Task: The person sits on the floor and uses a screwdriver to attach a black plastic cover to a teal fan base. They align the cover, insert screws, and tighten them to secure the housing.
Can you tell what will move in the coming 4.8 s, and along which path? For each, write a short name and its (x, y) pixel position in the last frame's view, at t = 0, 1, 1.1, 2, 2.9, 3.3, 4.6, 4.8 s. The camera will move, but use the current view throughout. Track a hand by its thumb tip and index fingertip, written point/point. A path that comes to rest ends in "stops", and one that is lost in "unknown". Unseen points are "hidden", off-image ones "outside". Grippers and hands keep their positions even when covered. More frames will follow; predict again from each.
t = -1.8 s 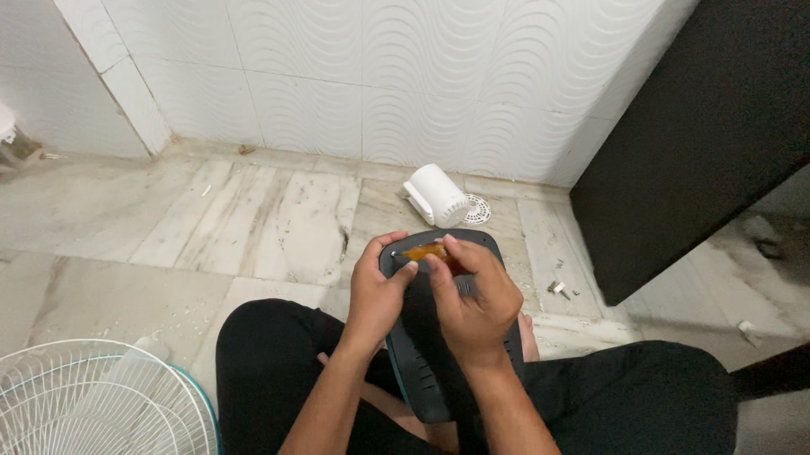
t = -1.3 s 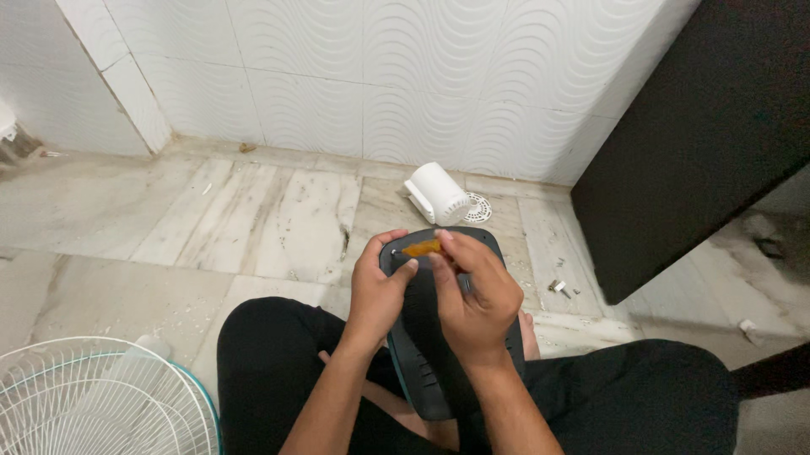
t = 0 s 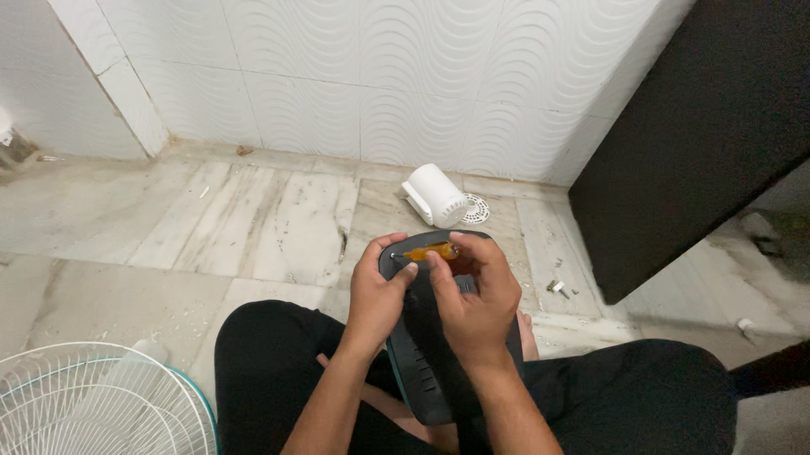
right hand: (433, 256)/(448, 235) (437, 259)/(440, 229) (432, 258)/(440, 231) (435, 257)/(445, 237) (432, 258)/(437, 232) (429, 259)/(431, 234) (417, 265)/(427, 243) (423, 261)/(424, 228)

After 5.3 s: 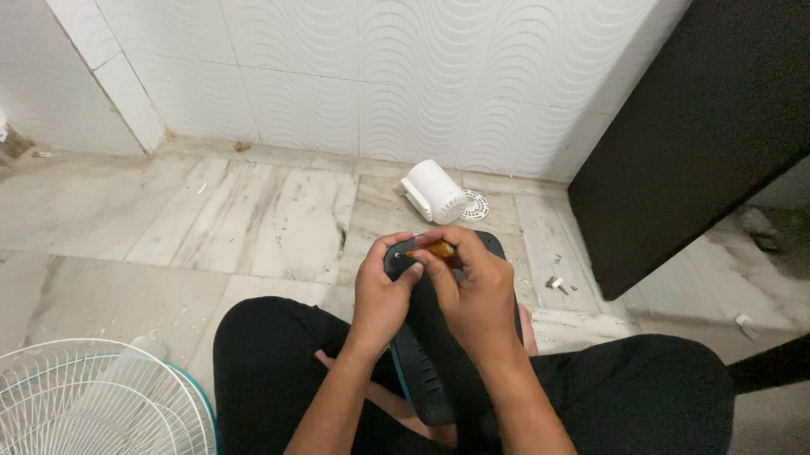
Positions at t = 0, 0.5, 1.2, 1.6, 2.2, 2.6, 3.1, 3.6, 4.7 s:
amber-handled screwdriver: (432, 252) (426, 248) (423, 254) (428, 254) (432, 248) (434, 247) (436, 245) (448, 246) (444, 253)
right hand: (421, 252)/(429, 229) (435, 252)/(426, 231) (444, 263)/(442, 258) (448, 261)/(447, 259) (431, 247)/(434, 236) (428, 246)/(433, 235) (427, 245)/(437, 235) (428, 241)/(448, 240) (445, 257)/(444, 248)

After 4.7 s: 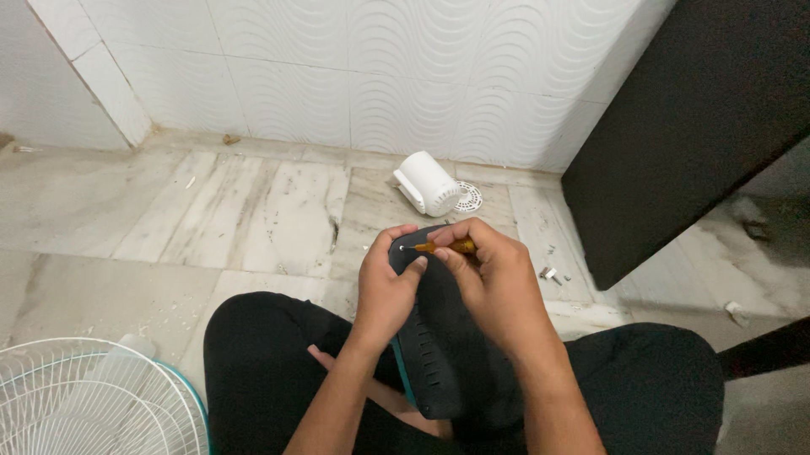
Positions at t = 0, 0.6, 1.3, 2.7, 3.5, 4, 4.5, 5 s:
amber-handled screwdriver: (439, 246) (442, 239) (456, 241) (435, 248) stops
right hand: (441, 250)/(439, 242) (432, 236)/(446, 231) (452, 245)/(457, 226) (421, 244)/(441, 241) (442, 260)/(446, 245) (437, 251)/(446, 239) (430, 241)/(447, 235) (418, 242)/(444, 241)

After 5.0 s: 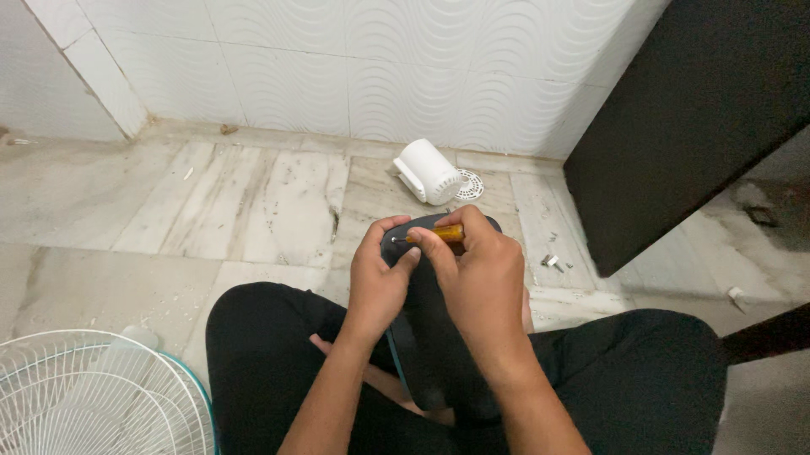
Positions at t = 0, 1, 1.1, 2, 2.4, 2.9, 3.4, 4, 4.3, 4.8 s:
amber-handled screwdriver: (435, 235) (448, 241) (446, 242) (459, 226) (515, 229) (476, 247) (487, 233) (524, 213) (520, 210) (538, 212)
teal fan base with black cover: (440, 316) (450, 318) (447, 317) (442, 326) (436, 319) (379, 322) (393, 349) (437, 340) stops
left hand: (417, 253)/(409, 220) (428, 254)/(418, 222) (427, 250)/(417, 220) (429, 256)/(421, 226) (416, 256)/(410, 231) (359, 260)/(350, 240) (441, 208)/(438, 200) (513, 211)/(507, 208) (524, 234)/(522, 230) (522, 221)/(520, 222)
right hand: (414, 230)/(441, 229) (436, 249)/(434, 235) (431, 249)/(430, 234) (444, 222)/(448, 221) (509, 210)/(496, 220) (466, 248)/(457, 255) (479, 233)/(476, 251) (508, 217)/(506, 223) (513, 215)/(507, 214) (525, 211)/(522, 213)

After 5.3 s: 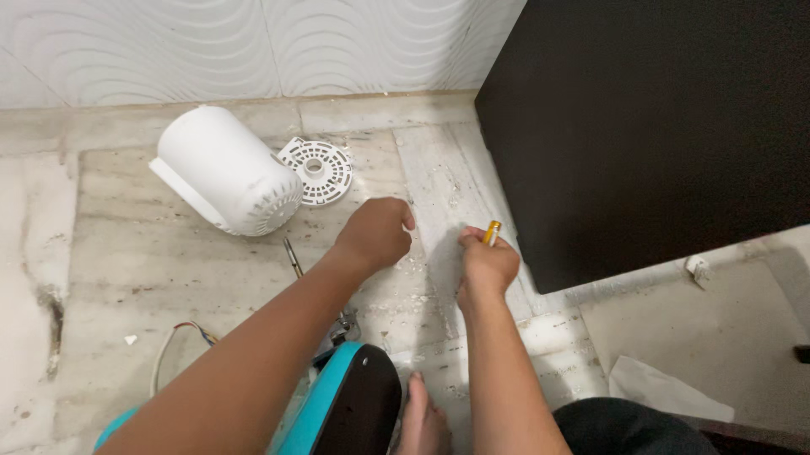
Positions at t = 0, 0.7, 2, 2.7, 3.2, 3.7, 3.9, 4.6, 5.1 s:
amber-handled screwdriver: (491, 234) (509, 233) (538, 232) (489, 242) (488, 241) (481, 236) (502, 228) (495, 333) outside
teal fan base with black cover: (344, 402) (344, 402) (344, 402) (344, 402) (344, 402) (344, 402) (344, 402) (344, 402) (334, 434)
left hand: (399, 235)/(407, 229) (439, 206)/(445, 205) (400, 200)/(404, 198) (376, 211)/(379, 211) (436, 232)/(440, 231) (454, 229)/(455, 230) (449, 233)/(451, 234) (424, 336)/(421, 331) outside
right hand: (463, 234)/(466, 231) (482, 236)/(482, 230) (509, 227)/(510, 217) (461, 248)/(470, 253) (465, 247)/(472, 249) (465, 246)/(465, 243) (482, 234)/(481, 230) (444, 328)/(439, 323) outside

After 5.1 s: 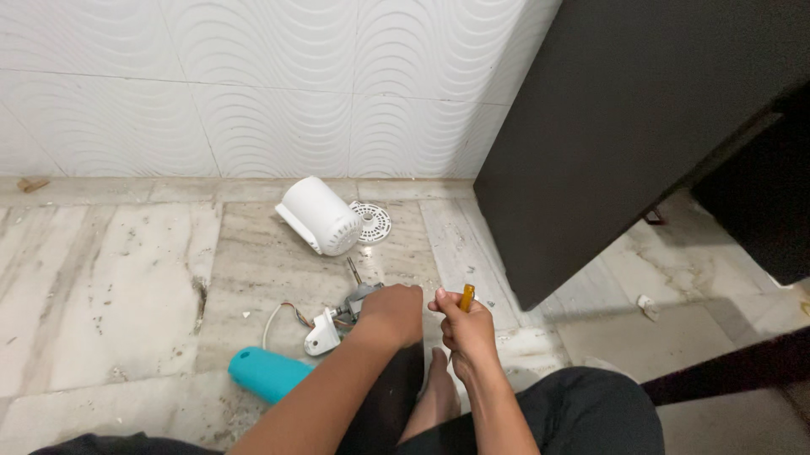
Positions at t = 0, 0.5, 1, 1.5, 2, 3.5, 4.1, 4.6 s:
amber-handled screwdriver: (466, 301) (451, 291) (400, 323) (346, 351) (327, 361) (315, 330) (350, 307) (323, 294)
teal fan base with black cover: (385, 398) (331, 378) (299, 362) (288, 416) (299, 405) (323, 379) (333, 372) (328, 369)
small metal screw: hidden hidden hidden hidden (279, 346) (294, 317) (309, 311) hidden
left hand: (410, 324)/(411, 308) (349, 304)/(340, 282) (173, 364)/(164, 338) (216, 388)/(175, 361) (252, 373)/(269, 330) (289, 313)/(310, 299) (293, 303)/(311, 290) (288, 285)/(306, 280)
right hand: (441, 291)/(442, 302) (424, 284)/(425, 290) (382, 313)/(371, 321) (321, 345)/(320, 352) (289, 357)/(291, 347) (291, 332)/(307, 321) (310, 317)/(323, 304) (293, 304)/(313, 291)

